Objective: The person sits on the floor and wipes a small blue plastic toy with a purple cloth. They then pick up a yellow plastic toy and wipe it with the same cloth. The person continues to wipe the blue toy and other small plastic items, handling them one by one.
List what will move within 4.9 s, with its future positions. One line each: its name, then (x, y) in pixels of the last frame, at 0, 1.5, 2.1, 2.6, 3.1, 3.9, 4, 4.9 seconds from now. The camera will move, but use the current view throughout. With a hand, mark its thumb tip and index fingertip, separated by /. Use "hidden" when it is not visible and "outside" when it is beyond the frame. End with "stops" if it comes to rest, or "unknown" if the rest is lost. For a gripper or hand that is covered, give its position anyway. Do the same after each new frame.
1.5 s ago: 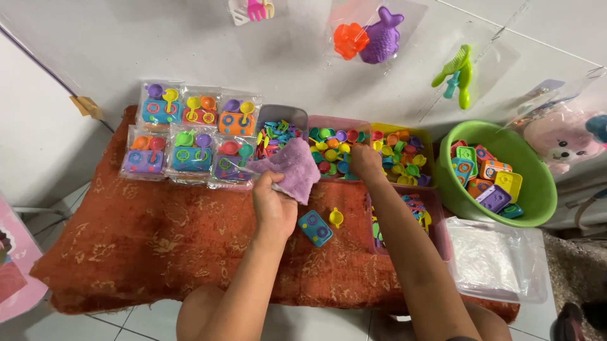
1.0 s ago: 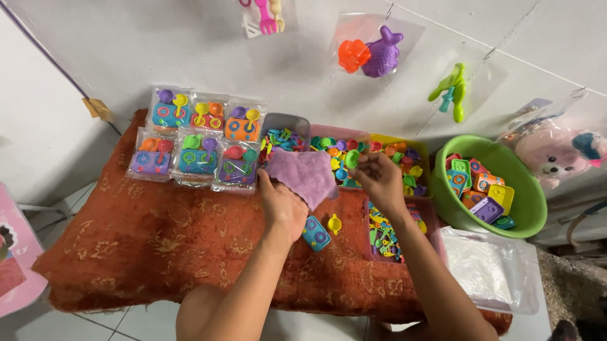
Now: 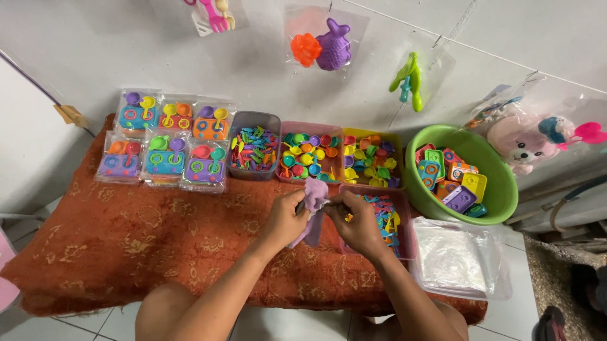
purple cloth: (314, 206) (306, 192) (299, 191) (307, 191) (306, 192) (305, 195) stops
green toy pan: hidden hidden (306, 192) (319, 198) (311, 197) (311, 195) stops
left hand: (307, 208)/(314, 201) (306, 198)/(307, 199) (299, 193)/(300, 197) (311, 201)/(308, 208) (309, 201)/(306, 204) (306, 197)/(304, 198) stops
right hand: (325, 210)/(326, 203) (317, 210)/(316, 206) (314, 213)/(310, 208) (333, 209)/(328, 206) (322, 213)/(317, 208) stops

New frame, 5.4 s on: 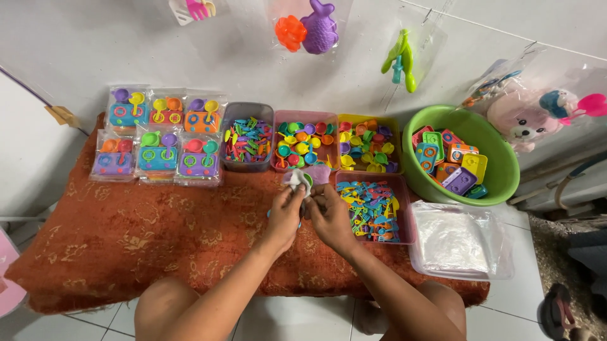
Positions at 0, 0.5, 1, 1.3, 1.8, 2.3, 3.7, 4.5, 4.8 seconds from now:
purple cloth: (305, 180) (308, 199) (313, 200) (312, 191) (302, 190) stops
green toy pan: (307, 179) (314, 178) (321, 176) (323, 178) hidden hidden hidden hidden hidden
left hand: (301, 184)/(307, 193) (313, 187)/(310, 188) (316, 196)/(318, 195) (312, 200)/(317, 203) (303, 185)/(304, 184) (306, 193)/(308, 196) stops
right hand: (307, 199)/(306, 195) (323, 184)/(322, 180) (331, 179)/(324, 175) (322, 187)/(324, 178) (315, 197)/(316, 184) (322, 195)/(318, 192) (319, 195)/(315, 191) stops

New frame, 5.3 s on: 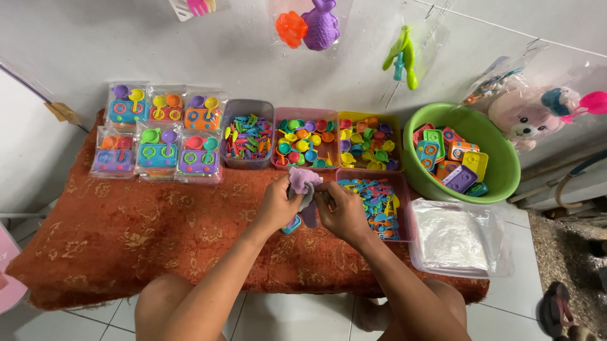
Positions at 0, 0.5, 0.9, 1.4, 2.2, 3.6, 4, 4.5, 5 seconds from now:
purple cloth: (304, 188) (305, 188) (310, 182) (306, 193) (312, 198) (302, 189) (299, 190) (303, 194) (306, 193)
green toy pan: hidden hidden (303, 177) (314, 177) (325, 179) hidden hidden hidden hidden
left hand: (307, 187)/(306, 193) (308, 186)/(305, 193) (304, 187)/(308, 200) (310, 181)/(306, 192) (313, 192)/(311, 200) (309, 186)/(306, 180) (298, 190)/(303, 185) (301, 189)/(299, 195) (305, 192)/(311, 181)
right hand: (316, 196)/(315, 192) (317, 196)/(315, 192) (312, 198)/(312, 193) (326, 184)/(326, 178) (332, 179)/(332, 175) (320, 191)/(317, 187) (316, 202)/(313, 197) (321, 198)/(317, 193) (322, 196)/(318, 193)

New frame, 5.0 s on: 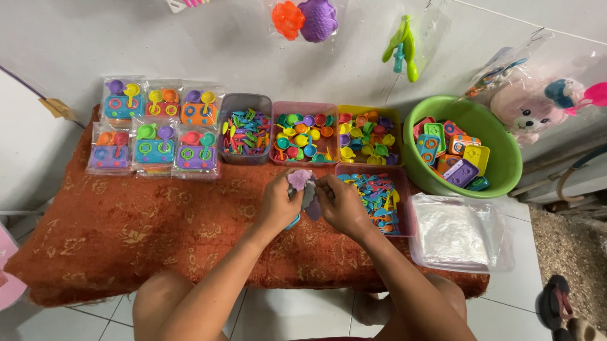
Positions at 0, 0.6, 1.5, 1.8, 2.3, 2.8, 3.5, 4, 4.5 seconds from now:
purple cloth: (303, 188) (302, 187) (302, 187) (303, 188) (301, 189) (304, 192) (302, 177) (303, 189) (287, 178)
green toy pan: hidden hidden hidden hidden hidden hidden (298, 171) (314, 170) (332, 178)
left hand: (302, 186)/(308, 175) (303, 188)/(307, 175) (301, 185)/(303, 182) (300, 187)/(307, 175) (299, 187)/(306, 181) (300, 187)/(305, 186) (301, 177)/(305, 172) (310, 177)/(305, 185) (285, 167)/(287, 162)
right hand: (319, 190)/(315, 188) (320, 192)/(315, 190) (320, 192)/(315, 190) (318, 192)/(312, 190) (318, 191)/(314, 189) (323, 189)/(319, 187) (313, 188)/(312, 186) (318, 185)/(322, 178) (338, 174)/(337, 170)

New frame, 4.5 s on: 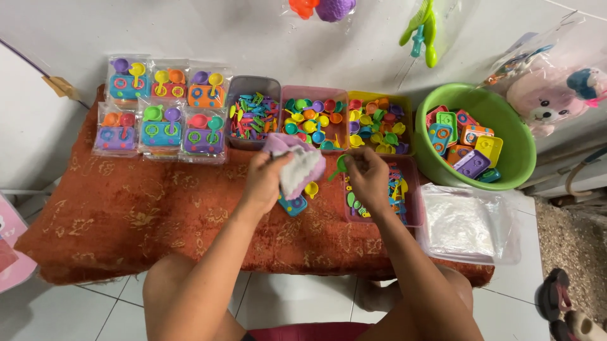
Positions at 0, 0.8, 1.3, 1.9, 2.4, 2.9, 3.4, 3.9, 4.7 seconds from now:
purple cloth: (296, 164) (193, 140) (178, 137) (208, 141) (283, 150) (302, 169) (308, 173) (313, 171) (315, 175)
green toy pan: (340, 165) (312, 215) stops
small red toy utensil: hidden hidden hidden (260, 106) (349, 130) (338, 143) (325, 158) (332, 162) hidden
left hand: (294, 152)/(296, 147) (157, 144)/(163, 129) (160, 141)/(153, 131) (193, 133)/(183, 130) (284, 132)/(270, 128) (312, 149)/(310, 162) (273, 148)/(295, 148) (296, 145)/(312, 148) (304, 157)/(320, 155)
right hand: (347, 161)/(345, 156) (259, 124)/(256, 121) (249, 126)/(253, 122) (262, 114)/(262, 110) (350, 138)/(355, 138) (305, 184)/(306, 184) (332, 167)/(330, 168) (330, 169)/(330, 169) (329, 169)/(323, 172)

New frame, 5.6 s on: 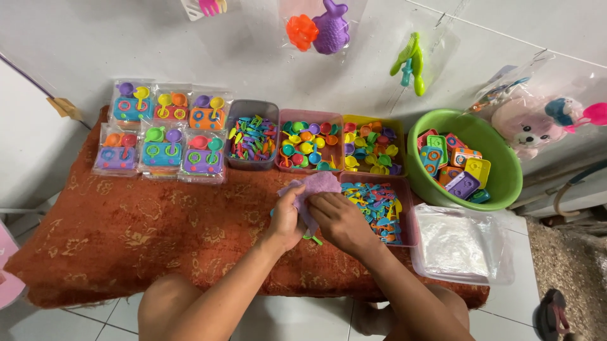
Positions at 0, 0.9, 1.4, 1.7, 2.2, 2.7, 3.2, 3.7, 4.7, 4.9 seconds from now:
left hand: (299, 184)/(313, 189) (299, 183)/(313, 185) (296, 182)/(309, 188) (297, 181)/(317, 183) (298, 184)/(313, 185) (301, 179)/(322, 176) (299, 182)/(320, 179) (296, 184)/(313, 186) stops
right hand: (320, 205)/(309, 206) (327, 196)/(317, 195) (318, 205)/(306, 205) (323, 200)/(312, 199) (319, 202)/(308, 201) (329, 193)/(320, 191) (328, 196)/(317, 193) (318, 205)/(306, 205) (325, 191)/(317, 194) (319, 200)/(309, 203)

